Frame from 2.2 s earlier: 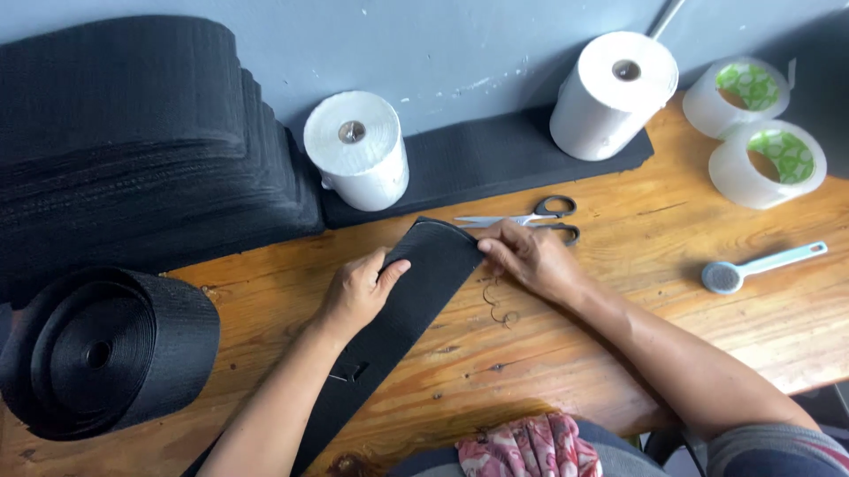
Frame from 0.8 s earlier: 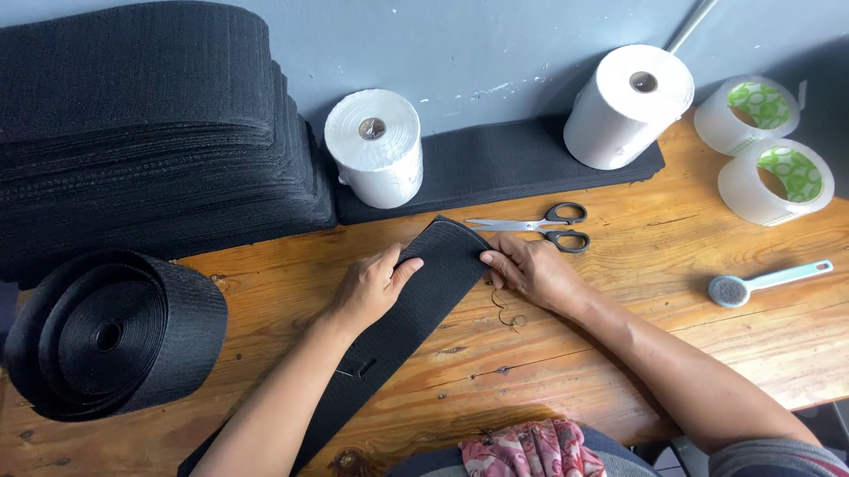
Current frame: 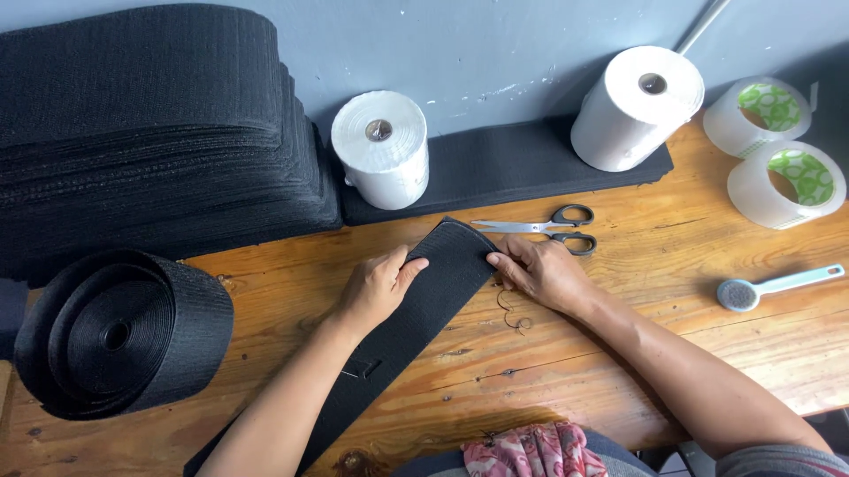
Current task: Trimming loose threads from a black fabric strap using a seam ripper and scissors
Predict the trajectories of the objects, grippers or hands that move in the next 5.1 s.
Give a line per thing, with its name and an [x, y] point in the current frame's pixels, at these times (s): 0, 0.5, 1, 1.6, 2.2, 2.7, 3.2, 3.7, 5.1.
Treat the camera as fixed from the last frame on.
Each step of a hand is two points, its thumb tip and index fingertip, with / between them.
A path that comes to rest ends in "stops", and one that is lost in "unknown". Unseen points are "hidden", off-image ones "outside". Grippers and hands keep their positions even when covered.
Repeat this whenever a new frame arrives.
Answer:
right hand: [493, 256]/[506, 268] [493, 256]/[504, 268] [493, 255]/[502, 271] [492, 256]/[498, 268] [497, 256]/[504, 262] [508, 243]/[519, 254] [531, 224]/[538, 221] [529, 225]/[535, 220] [523, 226]/[526, 220]

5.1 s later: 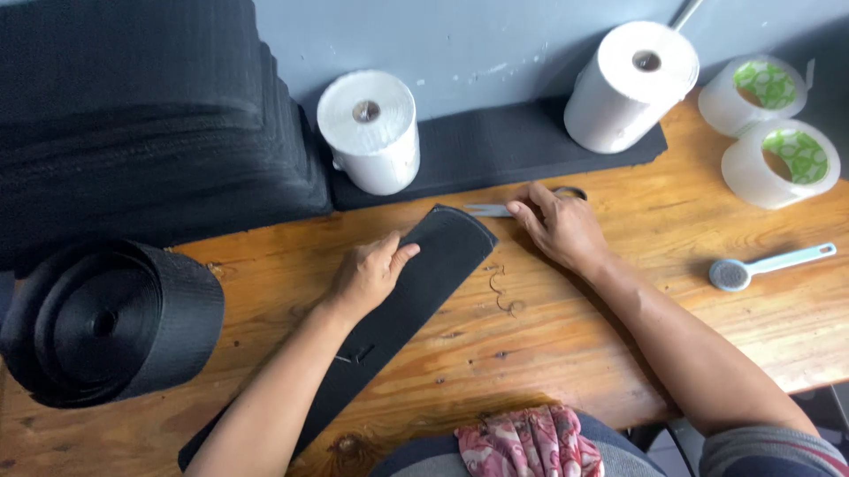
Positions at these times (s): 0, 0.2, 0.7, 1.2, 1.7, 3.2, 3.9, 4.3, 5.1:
black fabric strap: [359, 343] [359, 346] [357, 344] [358, 344] [358, 343] [339, 335] [332, 344] [330, 346] [324, 344]
black-handled scissors: [508, 211] [508, 211] [508, 211] [508, 211] [537, 212] [522, 216] stops
left hand: [414, 246]/[396, 256] [414, 249]/[400, 254] [415, 247]/[397, 255] [415, 248]/[401, 250] [411, 248]/[398, 251] [417, 246]/[396, 254] [409, 258]/[391, 257] [403, 262]/[393, 259] [385, 254]/[377, 254]
right hand: [515, 209]/[518, 202] [484, 233]/[487, 230] [477, 238]/[491, 240] [543, 212]/[549, 206] [558, 228]/[559, 198] [471, 248]/[475, 272] [460, 264]/[464, 286] [456, 270]/[462, 293] [524, 214]/[526, 218]

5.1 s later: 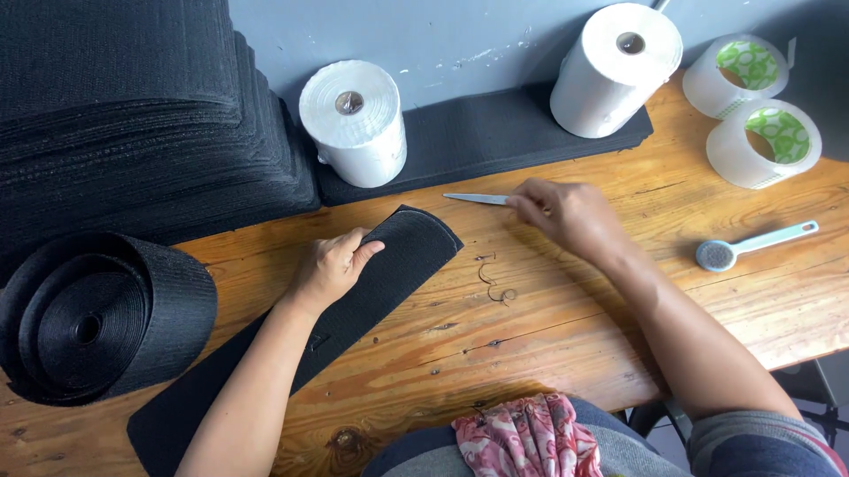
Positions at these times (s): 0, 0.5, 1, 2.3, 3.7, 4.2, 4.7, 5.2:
right hand: [515, 202]/[517, 205] [538, 219]/[540, 192] stops

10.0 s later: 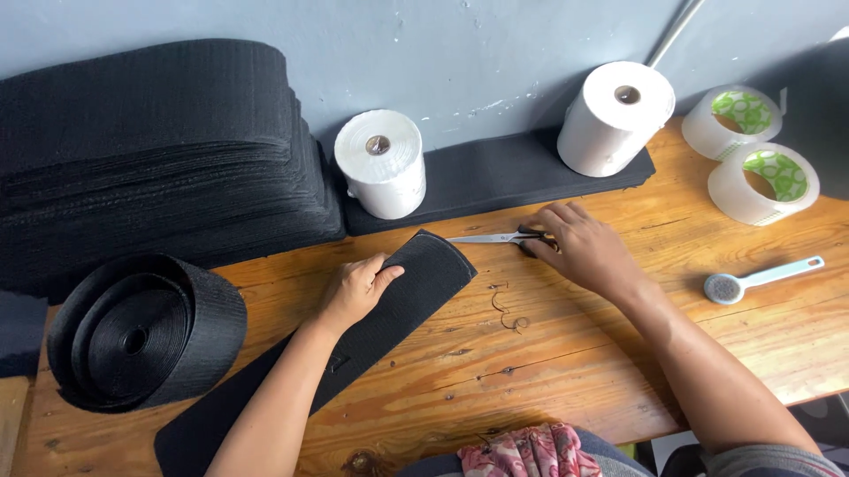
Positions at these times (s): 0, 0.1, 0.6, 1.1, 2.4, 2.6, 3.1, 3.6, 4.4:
left hand: [398, 268]/[389, 269] [396, 270]/[389, 270] [409, 276]/[387, 287] [409, 273]/[387, 285] [408, 278]/[387, 288] [407, 276]/[386, 287] [406, 279]/[394, 284] [405, 279]/[395, 281] [407, 277]/[387, 286]
right hand: [528, 246]/[531, 226] [513, 249]/[511, 235] [470, 274]/[470, 281] [472, 271]/[473, 278] [471, 279]/[470, 285] [471, 280]/[472, 286] [471, 279]/[470, 285] [479, 276]/[481, 282] [474, 283]/[487, 295]

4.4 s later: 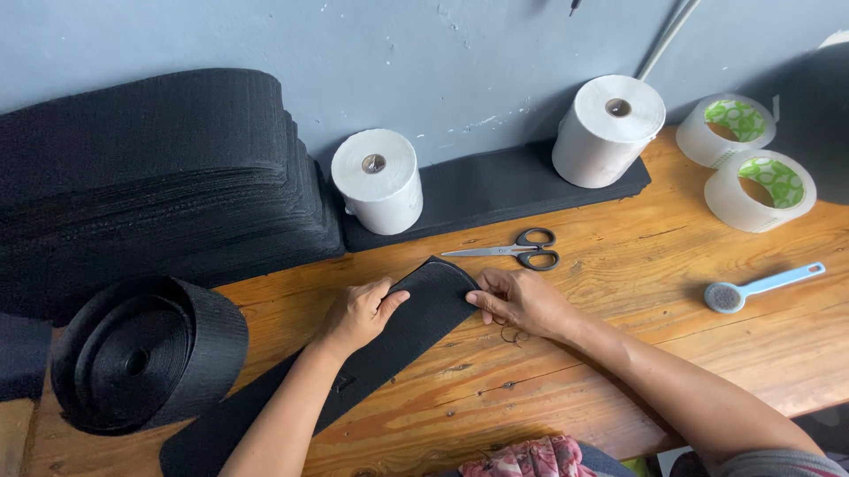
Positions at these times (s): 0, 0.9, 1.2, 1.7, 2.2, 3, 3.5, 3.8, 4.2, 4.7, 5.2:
left hand: [406, 293]/[386, 302] [410, 295]/[393, 296] [410, 295]/[389, 303] [404, 293]/[389, 295] [398, 286]/[381, 286] [395, 285]/[387, 284] [394, 282]/[384, 282] stops
right hand: [472, 298]/[485, 309] [472, 296]/[480, 301] [471, 294]/[486, 304] [479, 282]/[487, 293] [515, 247]/[520, 251] [464, 289]/[477, 304] [506, 249]/[515, 256] [465, 288]/[477, 298] [477, 269]/[482, 288] [471, 278]/[478, 297] [470, 281]/[477, 295]

